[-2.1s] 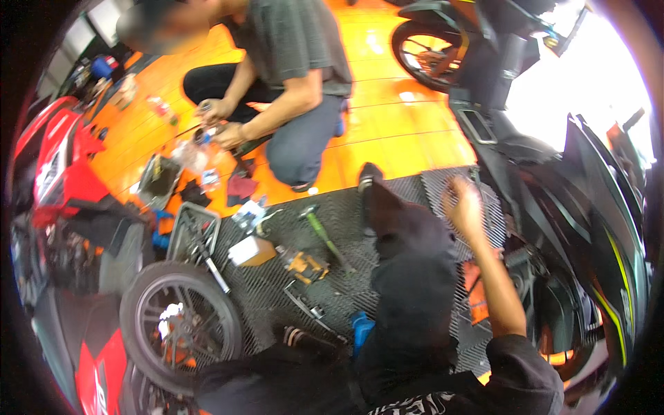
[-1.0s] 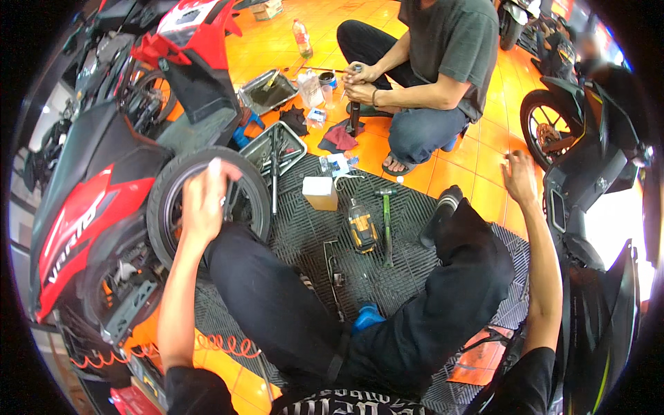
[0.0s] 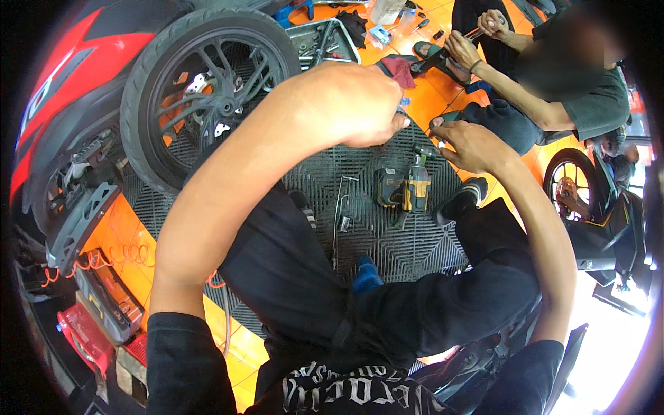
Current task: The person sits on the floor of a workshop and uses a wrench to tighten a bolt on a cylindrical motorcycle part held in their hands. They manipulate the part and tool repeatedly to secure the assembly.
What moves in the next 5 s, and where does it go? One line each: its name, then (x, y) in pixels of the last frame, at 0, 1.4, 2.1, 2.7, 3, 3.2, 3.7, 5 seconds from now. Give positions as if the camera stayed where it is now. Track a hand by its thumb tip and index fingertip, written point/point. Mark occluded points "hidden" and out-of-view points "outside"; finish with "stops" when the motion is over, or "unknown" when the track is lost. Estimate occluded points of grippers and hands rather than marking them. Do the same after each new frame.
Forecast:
left hand: (394, 121)/(379, 106) (378, 231)/(374, 210) (377, 223)/(376, 201) (379, 220)/(376, 198) (379, 218)/(376, 196) (379, 218)/(376, 196) (361, 77)/(345, 72) (244, 27)/outside
right hand: (441, 152)/(437, 136) (429, 168)/(425, 154) (426, 172)/(421, 158) (425, 172)/(421, 160) (422, 175)/(419, 161) (421, 175)/(418, 161) (431, 164)/(430, 154) outside/(345, 1)

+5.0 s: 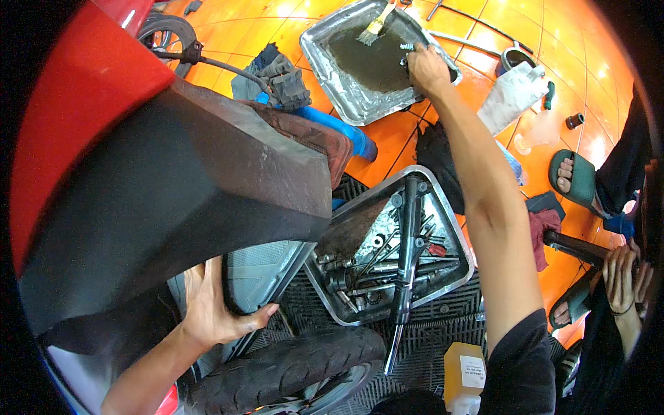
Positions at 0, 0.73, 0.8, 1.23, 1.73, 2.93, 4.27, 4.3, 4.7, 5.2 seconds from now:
left hand: (268, 309)/(221, 233) (271, 305)/(223, 218) (275, 300)/(226, 213) (252, 251)/(221, 191) outside outside outside outside outside outside
right hand: (409, 58)/(413, 64) (407, 60)/(416, 58) (416, 64)/(425, 61) (499, 187)/(505, 181) (515, 232)/(513, 221) (521, 222)/(520, 213) (538, 392)/(544, 386) (534, 402)/(541, 395) outside outside

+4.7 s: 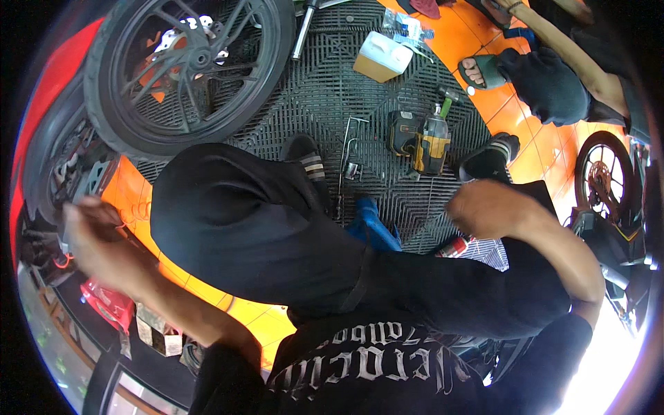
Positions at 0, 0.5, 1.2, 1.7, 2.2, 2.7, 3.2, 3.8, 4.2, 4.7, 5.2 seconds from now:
blue plastic stool: (371, 226) (383, 224) (384, 250) stops
left hand: (100, 200)/(119, 190) (248, 263)/(255, 274) (232, 200)/(234, 212) (72, 99)/(126, 22) (381, 195)/(379, 142) (396, 230)/(414, 177) (410, 258)/(427, 209) (406, 241)/(419, 195) (408, 239)/(419, 191) stops
right hand: (466, 223)/(461, 215) (379, 245)/(378, 242) (368, 228)/(362, 209) (482, 149)/(480, 133) (475, 156)/(475, 149) (455, 153)/(458, 146) (445, 157)/(447, 147) (436, 159)/(428, 114) (433, 162)/(417, 118) stops

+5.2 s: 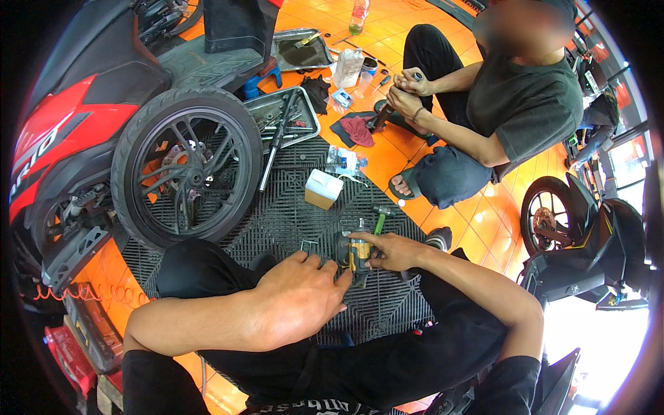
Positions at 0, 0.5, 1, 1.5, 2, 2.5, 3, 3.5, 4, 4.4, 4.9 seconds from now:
black and chrome fork leg: (392, 104) (392, 104) (392, 104) (392, 104) (392, 104) (427, 183) (420, 182) (413, 183) (411, 182) (411, 185) (407, 187)
right hand: (368, 264)/(351, 234) (367, 264)/(351, 234) (367, 264)/(350, 235) (367, 264)/(351, 234) (405, 181)/(424, 164) (397, 182)/(400, 179) (389, 184)/(394, 182) (384, 184)/(391, 183) (384, 184)/(387, 185) (384, 185)/(387, 185) (377, 193)/(382, 192)

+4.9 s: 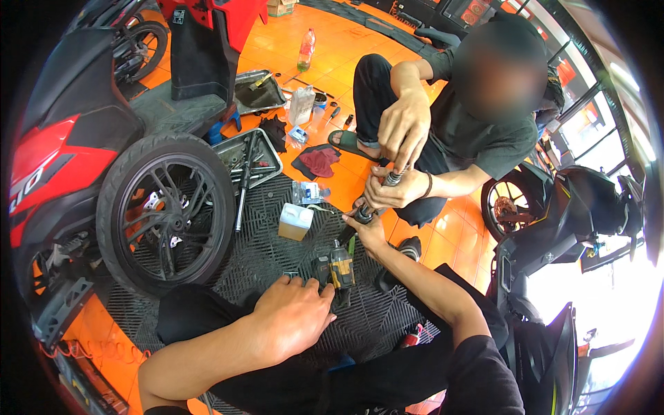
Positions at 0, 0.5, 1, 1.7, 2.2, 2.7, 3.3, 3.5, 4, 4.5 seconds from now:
black and chrome fork leg: (371, 205) (370, 212) (355, 211) (267, 231) (249, 250) (256, 234) (222, 198) (217, 200) (239, 232) (257, 242)
small round metal cap: hidden hidden hidden hidden (269, 195) (269, 195) (268, 186) (268, 183) (267, 174) hidden
left hand: (330, 319)/(324, 291) (330, 320)/(324, 291) (324, 289)/(312, 264) (277, 241)/(274, 228) (270, 250)/(259, 250) (287, 250)/(269, 248) (292, 263)/(279, 258) (287, 264)/(273, 260) (279, 248)/(262, 247) (287, 243)/(266, 236)
right hand: (345, 216)/(350, 214) (344, 227)/(346, 226) (331, 226)/(334, 222) (251, 259)/(254, 238) (260, 267)/(259, 250) (280, 194)/(278, 192) (274, 198)/(272, 192) (263, 196)/(269, 198) (266, 178)/(270, 166) (315, 310)/(319, 305)

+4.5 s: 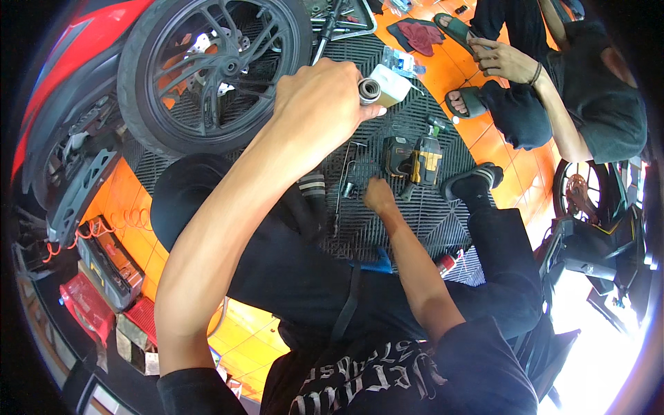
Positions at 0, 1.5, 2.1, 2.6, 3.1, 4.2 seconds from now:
black and chrome fork leg: (363, 98) (363, 72) (361, 82) (362, 81) (333, 92) (324, 89)
metal clamp tool with T-handle wrench: (349, 186) (497, 115) (406, 37) (380, 52) (344, 61) (303, 63)
left hand: (381, 112)/(353, 95) (380, 97)/(340, 80) (383, 100)/(360, 80) (370, 100)/(358, 76) (351, 102)/(341, 86) (343, 105)/(343, 91)
right hand: (368, 192)/(373, 188) (454, 144)/(458, 104) (363, 80)/(367, 44) (357, 89)/(366, 58) (366, 88)/(365, 71) (361, 89)/(369, 72)

